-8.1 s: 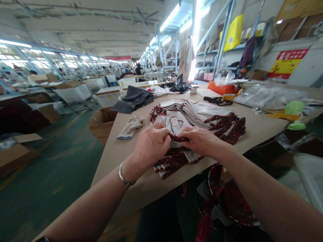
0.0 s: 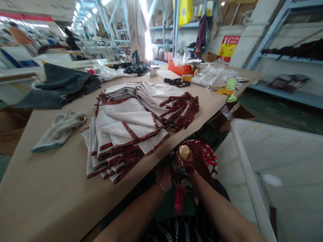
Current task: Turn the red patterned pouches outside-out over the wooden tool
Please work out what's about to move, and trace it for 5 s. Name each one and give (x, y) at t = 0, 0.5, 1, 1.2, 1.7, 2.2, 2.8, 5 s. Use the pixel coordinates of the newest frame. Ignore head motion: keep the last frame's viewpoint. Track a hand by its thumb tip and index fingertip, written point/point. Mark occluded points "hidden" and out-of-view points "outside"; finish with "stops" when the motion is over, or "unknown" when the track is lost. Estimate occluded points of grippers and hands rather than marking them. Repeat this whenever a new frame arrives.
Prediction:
red patterned pouch with white lining: hidden (181, 163) (179, 155) (179, 141) (199, 159) (193, 179) (193, 179) hidden
red patterned pouch with white lining: (129, 122) (129, 122) (129, 122) (129, 122) (136, 124) (133, 126) (128, 128) (181, 158)

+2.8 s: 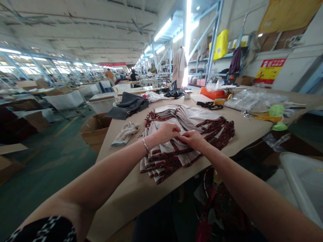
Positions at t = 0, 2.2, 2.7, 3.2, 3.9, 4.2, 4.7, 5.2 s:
red patterned pouch with white lining: (174, 140) (218, 177) (218, 172) (217, 175) (238, 182) (225, 198) (225, 198) hidden
red patterned pouch with white lining: hidden (177, 135) (177, 135) (177, 135) (177, 135) (177, 138) (168, 133) (180, 161)
left hand: (178, 134)/(180, 134) (209, 171)/(211, 174) (206, 178)/(212, 182) (203, 179)/(206, 181) (174, 134)/(168, 133) (167, 137)/(167, 137) (159, 138)/(162, 140) (175, 183)/(175, 185)
right hand: (180, 138)/(180, 142) (212, 168)/(213, 174) unknown

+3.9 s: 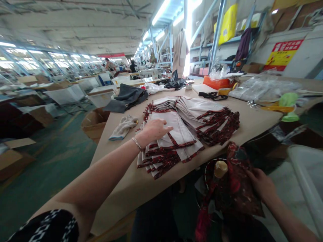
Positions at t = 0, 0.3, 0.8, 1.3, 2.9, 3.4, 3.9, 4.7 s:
red patterned pouch with white lining: (241, 180) (226, 207) (226, 207) hidden hidden hidden hidden hidden
red patterned pouch with white lining: (174, 131) (173, 132) (161, 126) (176, 157) (233, 174) (220, 152) (221, 168) (225, 207)
red patterned pouch with white lining: hidden hidden hidden (170, 128) (170, 128) (170, 128) (170, 128) (181, 133)
left hand: (171, 127)/(166, 126) (165, 130)/(165, 131) (155, 132)/(158, 134) (171, 181)/(171, 183) (221, 184)/(215, 166) (212, 168)/(219, 171) (163, 148)/(166, 144) (160, 149)/(163, 152)
right hand: (244, 171)/(247, 172) (238, 162)/(239, 157) (163, 134)/(164, 130) (213, 189)/(205, 188) unknown

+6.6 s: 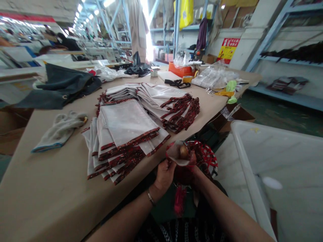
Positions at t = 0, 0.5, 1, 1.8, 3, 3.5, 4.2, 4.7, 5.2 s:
red patterned pouch with white lining: (181, 159) (191, 149) (191, 162) (189, 189) hidden hidden hidden hidden hidden
red patterned pouch with white lining: (129, 122) (129, 122) (129, 122) (127, 121) (187, 153) (190, 156) (182, 134) (199, 154) (195, 179)
left hand: (178, 162)/(178, 157) (173, 156)/(179, 154) (122, 151)/(127, 147) (102, 146)/(111, 145) (178, 147)/(180, 151) (176, 168)/(176, 154) (171, 148)/(180, 148) (136, 116)/(130, 118) (133, 118)/(126, 119)

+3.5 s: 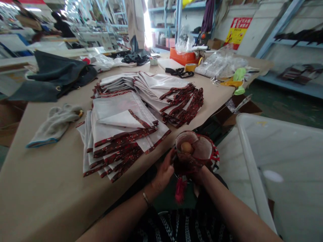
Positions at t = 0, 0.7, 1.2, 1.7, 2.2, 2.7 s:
red patterned pouch with white lining: (192, 152) (181, 133) (201, 150) (196, 176) stops
red patterned pouch with white lining: (121, 118) (121, 118) (121, 118) (124, 120) (113, 120) (103, 117)
left hand: (177, 166)/(177, 150) (170, 150)/(181, 149) (132, 109)/(126, 113) (129, 112)/(120, 114) (107, 119)/(109, 125) (105, 126)/(97, 138)
right hand: (182, 145)/(177, 146) (189, 143)/(180, 136) (207, 147)/(208, 148) (202, 141)/(202, 138) (125, 117)/(124, 118) (120, 127)/(125, 132)

